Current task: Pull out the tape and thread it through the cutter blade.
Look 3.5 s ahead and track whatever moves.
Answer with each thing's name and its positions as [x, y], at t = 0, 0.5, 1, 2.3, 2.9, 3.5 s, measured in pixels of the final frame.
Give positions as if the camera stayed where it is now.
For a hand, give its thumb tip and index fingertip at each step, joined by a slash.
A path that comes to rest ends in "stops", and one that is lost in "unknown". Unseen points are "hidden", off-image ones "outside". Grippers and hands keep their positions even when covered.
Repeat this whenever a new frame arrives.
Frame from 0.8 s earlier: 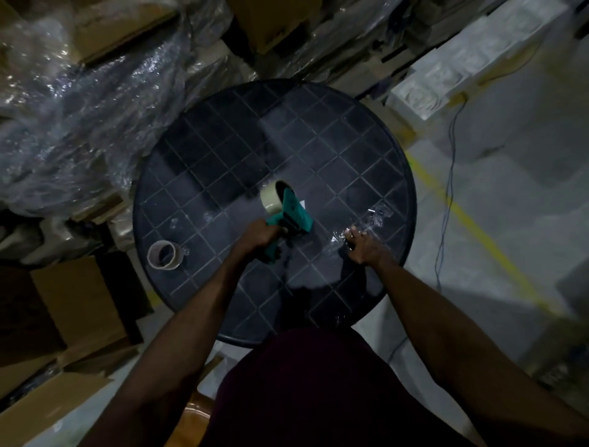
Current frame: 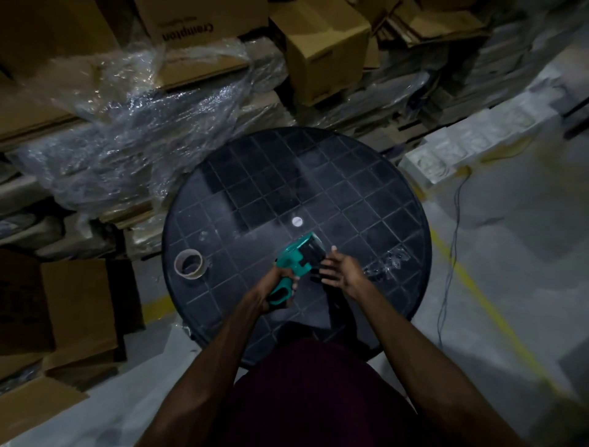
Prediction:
teal tape dispenser with tape roll: [296, 264] [295, 267] [298, 273] [297, 257] [283, 226] [284, 215]
left hand: [295, 279]/[297, 282] [290, 292]/[292, 295] [295, 300]/[291, 300] [293, 279]/[291, 277] [291, 238]/[291, 242] [290, 231]/[289, 232]
right hand: [330, 249]/[322, 260] [313, 245]/[314, 249] [310, 249]/[312, 252] [321, 232]/[315, 234] [294, 236]/[293, 230] [293, 228]/[293, 222]

